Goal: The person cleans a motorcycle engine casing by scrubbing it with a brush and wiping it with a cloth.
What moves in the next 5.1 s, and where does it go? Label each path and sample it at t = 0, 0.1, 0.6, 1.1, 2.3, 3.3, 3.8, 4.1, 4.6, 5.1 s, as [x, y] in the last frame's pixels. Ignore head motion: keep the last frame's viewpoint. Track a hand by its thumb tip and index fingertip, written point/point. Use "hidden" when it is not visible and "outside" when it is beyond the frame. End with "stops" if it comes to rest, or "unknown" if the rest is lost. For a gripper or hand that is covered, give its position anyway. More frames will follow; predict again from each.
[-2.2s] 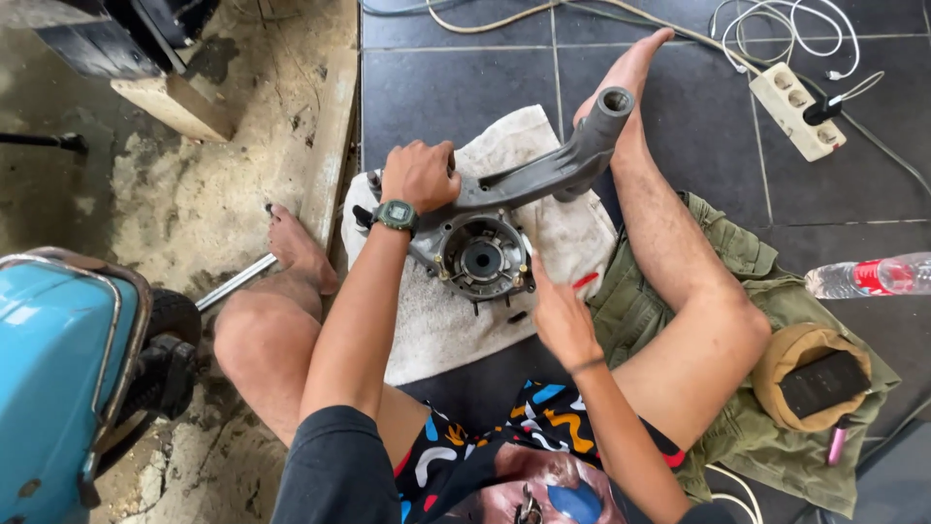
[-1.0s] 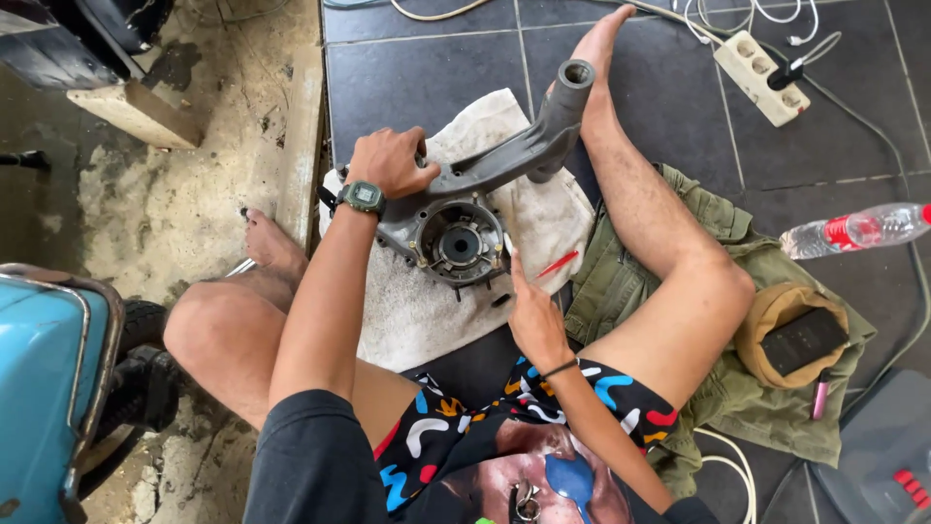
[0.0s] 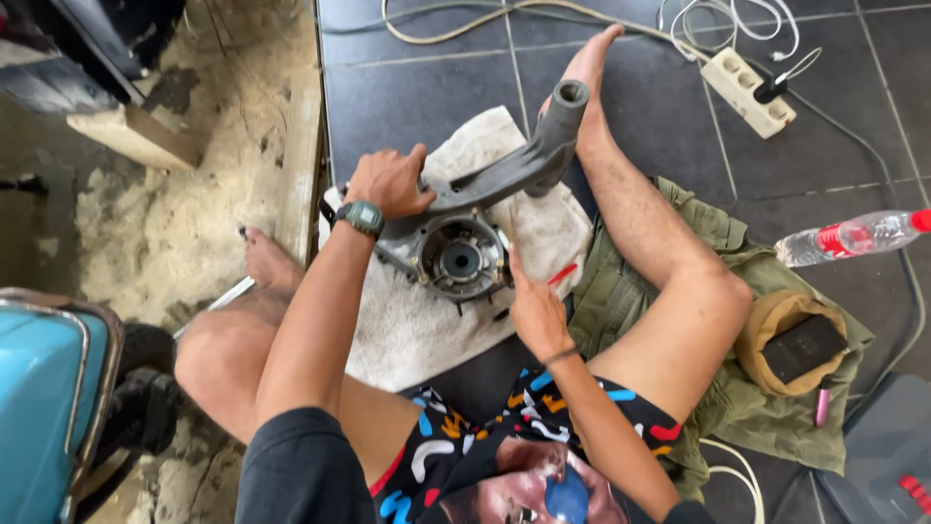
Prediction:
small white scrubbing brush: [503, 240] [505, 239] [510, 265] [509, 258] [509, 255] [499, 244] [506, 262] [499, 248] [506, 256] [513, 270]
left hand: [428, 190]/[411, 169] [428, 186]/[409, 165] [430, 165]/[419, 153] [451, 146]/[432, 125] [432, 166]/[415, 176] [430, 183]/[415, 189] [431, 186]/[417, 192] [430, 190]/[415, 197] [431, 186]/[417, 190] [434, 185]/[416, 189]
right hand: [529, 296]/[512, 249] [526, 296]/[512, 249] [526, 311]/[515, 267] [524, 303]/[515, 264] [531, 306]/[518, 259] [516, 303]/[508, 251] [525, 323]/[513, 270] [517, 296]/[507, 254] [527, 309]/[514, 261] [536, 321]/[520, 276]

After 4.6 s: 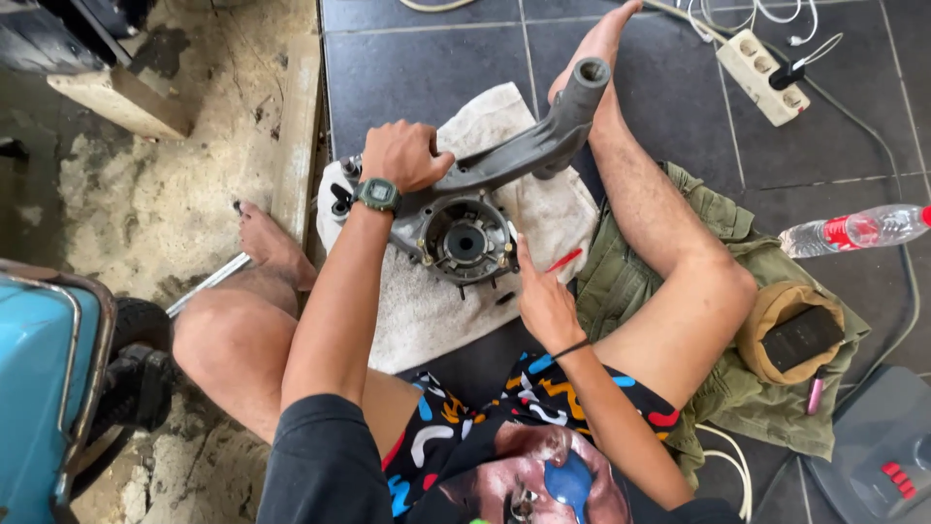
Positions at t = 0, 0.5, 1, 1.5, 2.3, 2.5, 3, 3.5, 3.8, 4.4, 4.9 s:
small white scrubbing brush: [514, 231] [520, 247] [508, 226] [503, 237] [510, 245] [510, 241] [516, 242] [520, 266] [515, 247] [512, 244] [514, 255]
left hand: [439, 157]/[424, 162] [442, 158]/[423, 161] [442, 164]/[427, 167] [440, 171]/[424, 174] [443, 171]/[424, 147] [436, 191]/[409, 159] [440, 194]/[399, 164] [437, 193]/[399, 165] [436, 186]/[397, 159] [427, 194]/[393, 172] [427, 185]/[393, 171]
right hand: [534, 286]/[521, 238] [542, 298]/[527, 252] [526, 278]/[514, 231] [521, 291]/[509, 246] [531, 302]/[517, 251] [531, 291]/[516, 248] [533, 289]/[523, 248] [542, 316]/[527, 269] [532, 304]/[521, 255] [527, 288]/[516, 245] [532, 302]/[524, 256]

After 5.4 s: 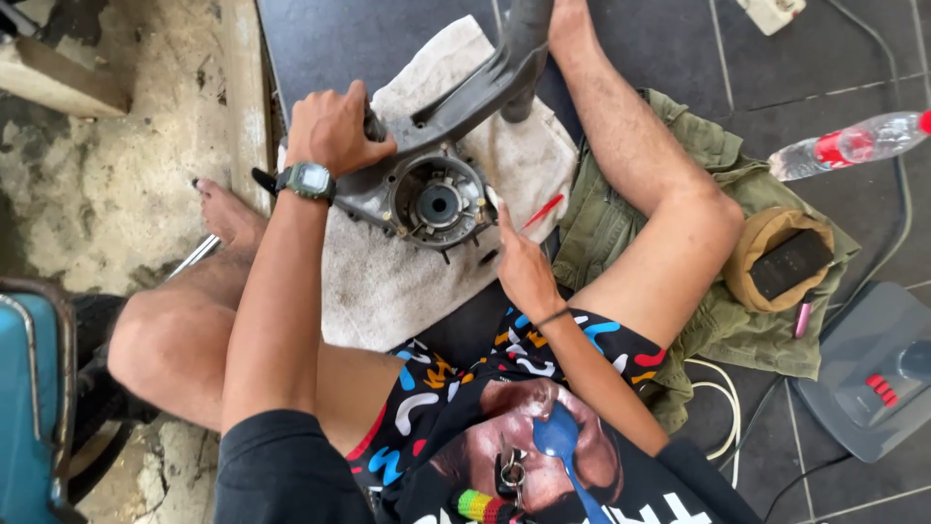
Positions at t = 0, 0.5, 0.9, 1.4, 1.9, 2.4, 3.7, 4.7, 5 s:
small white scrubbing brush: [493, 196] [487, 182] [489, 195] [491, 210] [483, 181] [478, 173] [490, 188] [473, 153] [486, 171]
left hand: [388, 130]/[351, 117] [391, 132]/[351, 115] [385, 132]/[347, 117] [387, 134]/[347, 118] [388, 139]/[350, 119] [385, 131]/[346, 116] [393, 115]/[354, 103] [383, 106]/[348, 83] [382, 103]/[345, 80]
right hand: [512, 254]/[506, 202] [509, 244]/[500, 183] [508, 249]/[500, 196] [510, 257]/[505, 211] [508, 238]/[493, 180] [508, 231]/[491, 176] [511, 238]/[503, 187] [500, 200]/[483, 156] [515, 227]/[495, 172]

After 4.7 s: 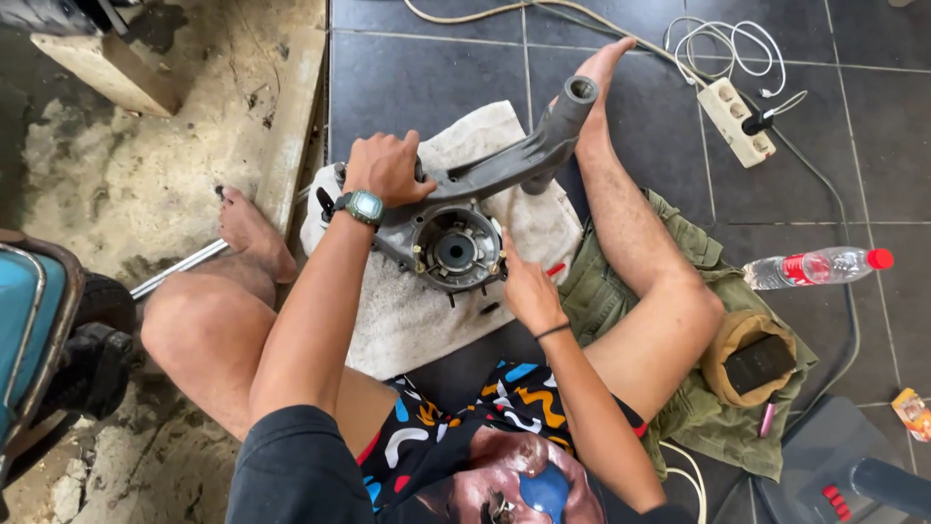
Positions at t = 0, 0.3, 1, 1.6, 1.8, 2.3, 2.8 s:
small white scrubbing brush: [498, 229] [506, 245] [505, 242] [499, 219] [508, 237] [509, 245] [505, 231]
right hand: [515, 271]/[504, 233] [525, 296]/[513, 248] [523, 296]/[512, 251] [516, 261]/[504, 223] [522, 286]/[513, 242] [528, 296]/[518, 250] [523, 286]/[511, 236]

